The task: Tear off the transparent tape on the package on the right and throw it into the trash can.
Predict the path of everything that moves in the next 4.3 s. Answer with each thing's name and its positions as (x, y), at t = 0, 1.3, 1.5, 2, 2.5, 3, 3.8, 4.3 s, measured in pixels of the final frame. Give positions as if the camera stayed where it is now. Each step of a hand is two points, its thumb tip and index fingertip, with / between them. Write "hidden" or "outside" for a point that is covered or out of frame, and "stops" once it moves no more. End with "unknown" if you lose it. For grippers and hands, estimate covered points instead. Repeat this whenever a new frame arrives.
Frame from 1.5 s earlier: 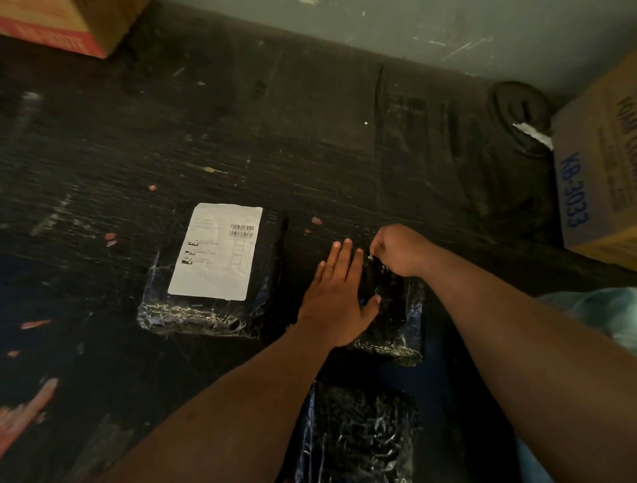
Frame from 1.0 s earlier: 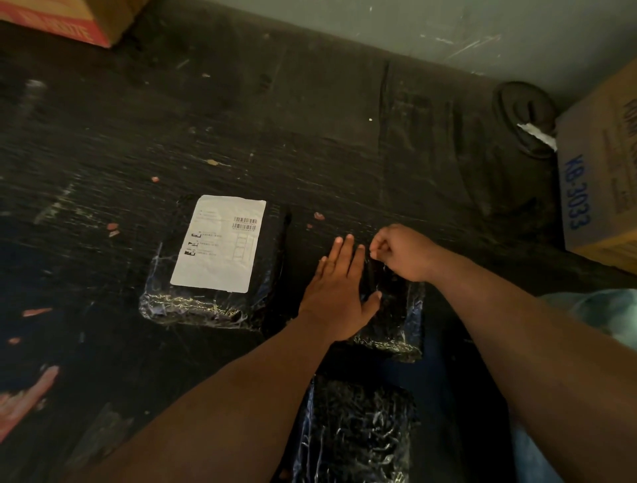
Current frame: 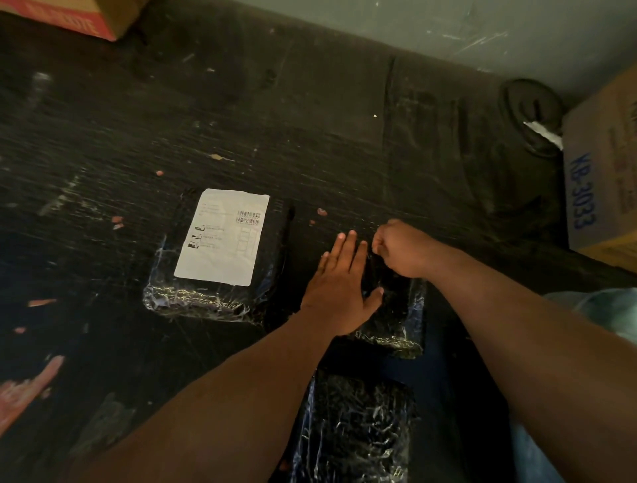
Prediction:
small piece of transparent tape: (376, 253) (403, 263) (435, 275) outside outside outside outside hidden
left hand: (379, 286)/(361, 238) (379, 285)/(361, 238) (381, 285)/(363, 236) (581, 360)/(552, 292) outside outside outside outside
right hand: (379, 248)/(374, 251) (403, 255)/(405, 256) (436, 266)/(443, 259) outside outside outside outside outside

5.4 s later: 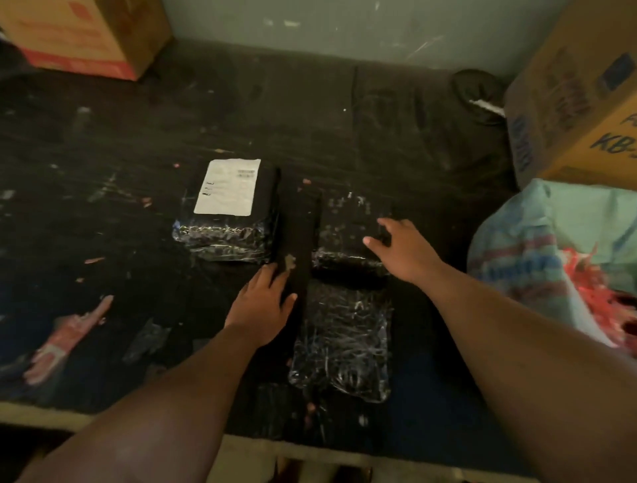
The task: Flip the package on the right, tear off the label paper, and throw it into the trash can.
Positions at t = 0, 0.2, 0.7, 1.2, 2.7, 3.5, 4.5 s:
black plastic-wrapped package: (352, 232) (350, 231) (345, 229) (348, 269) (359, 327) stops
left hand: (294, 292)/(286, 268) (296, 300)/(288, 271) (297, 302)/(288, 270) (289, 326)/(280, 291) (225, 258)/(225, 235) (236, 210)/(204, 159) (235, 213)/(199, 159)
right hand: (364, 237)/(378, 219) (358, 238)/(378, 221) (350, 232)/(382, 213) (368, 272)/(392, 243) (268, 224)/(282, 210) (234, 160)/(243, 150) (238, 159)/(242, 149)

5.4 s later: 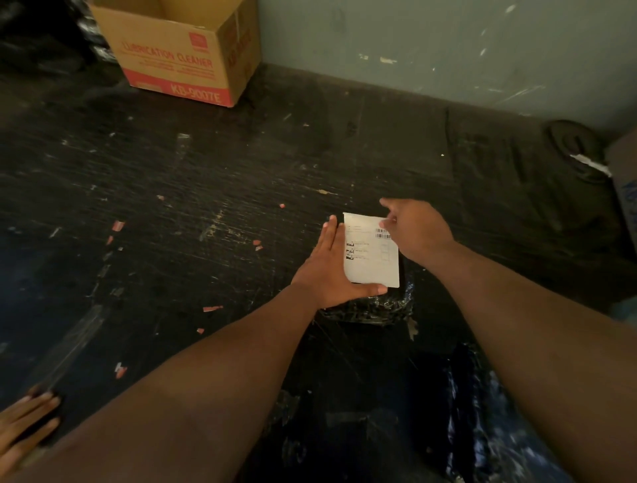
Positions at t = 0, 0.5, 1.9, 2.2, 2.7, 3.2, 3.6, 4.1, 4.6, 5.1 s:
white shipping label: (371, 251) (371, 255) (381, 278) (389, 279) (482, 233) outside outside outside outside outside
left hand: (383, 291)/(337, 221) (380, 294)/(337, 222) (380, 300)/(336, 232) (380, 299)/(336, 233) (391, 298)/(354, 235) outside outside outside outside outside
right hand: (384, 220)/(380, 199) (385, 213)/(381, 216) (414, 251)/(405, 247) (424, 256)/(415, 251) (549, 196)/(523, 182) outside outside outside outside outside

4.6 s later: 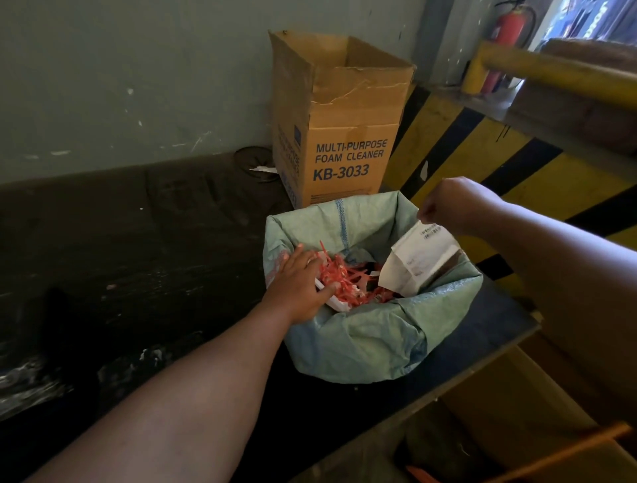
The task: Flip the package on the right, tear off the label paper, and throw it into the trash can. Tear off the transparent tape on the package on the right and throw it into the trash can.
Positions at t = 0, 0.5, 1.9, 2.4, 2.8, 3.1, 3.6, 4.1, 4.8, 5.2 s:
white shipping label: (425, 250) (411, 252) (384, 285) hidden hidden hidden hidden hidden hidden hidden
left hand: (336, 281)/(322, 251) (336, 282)/(322, 253) (337, 283)/(322, 253) (134, 281)/(112, 256) outside outside outside outside stops
right hand: (425, 219)/(420, 217) (423, 224)/(413, 218) (397, 231)/(400, 215) (175, 255)/(187, 232) outside/(7, 305) outside outside outside outside outside

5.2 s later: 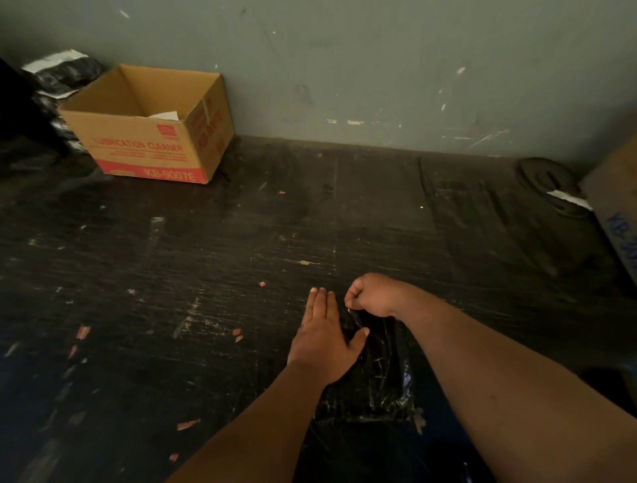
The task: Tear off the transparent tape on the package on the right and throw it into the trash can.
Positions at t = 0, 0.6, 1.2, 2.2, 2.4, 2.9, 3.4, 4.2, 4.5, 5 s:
right hand: (348, 304)/(343, 305) (350, 299)/(344, 304) (350, 299)/(344, 306) (352, 290)/(348, 297) (351, 298)/(345, 306) (350, 302)/(346, 302) (347, 309)/(351, 310) (348, 312)/(352, 312) (350, 305)/(347, 306) (349, 312)/(348, 311)

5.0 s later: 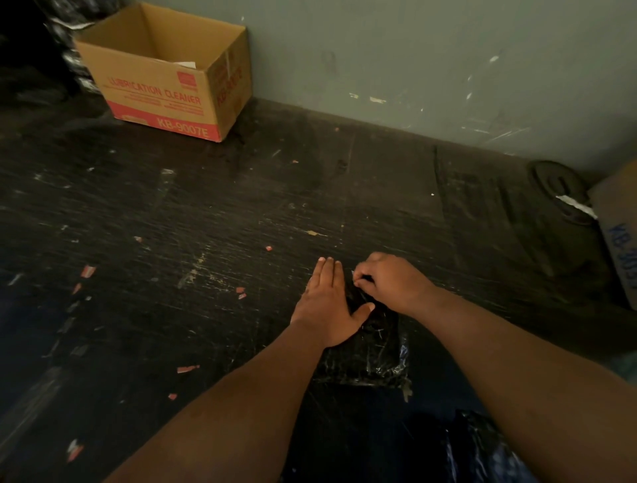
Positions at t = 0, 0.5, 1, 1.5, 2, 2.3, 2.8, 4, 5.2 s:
small sliver of transparent tape: (354, 276) (354, 280) (354, 282) (356, 280) (354, 282) (355, 281) (355, 281) outside hidden
left hand: (371, 301)/(335, 257) (371, 300)/(335, 257) (371, 300)/(335, 257) (370, 301)/(335, 257) (372, 301)/(335, 257) (371, 301)/(335, 257) (371, 302)/(335, 257) outside outside
right hand: (356, 281)/(355, 281) (355, 273)/(356, 277) (353, 281)/(354, 283) (357, 276)/(353, 276) (354, 280)/(353, 284) (356, 279)/(351, 281) (353, 279)/(353, 280) outside outside

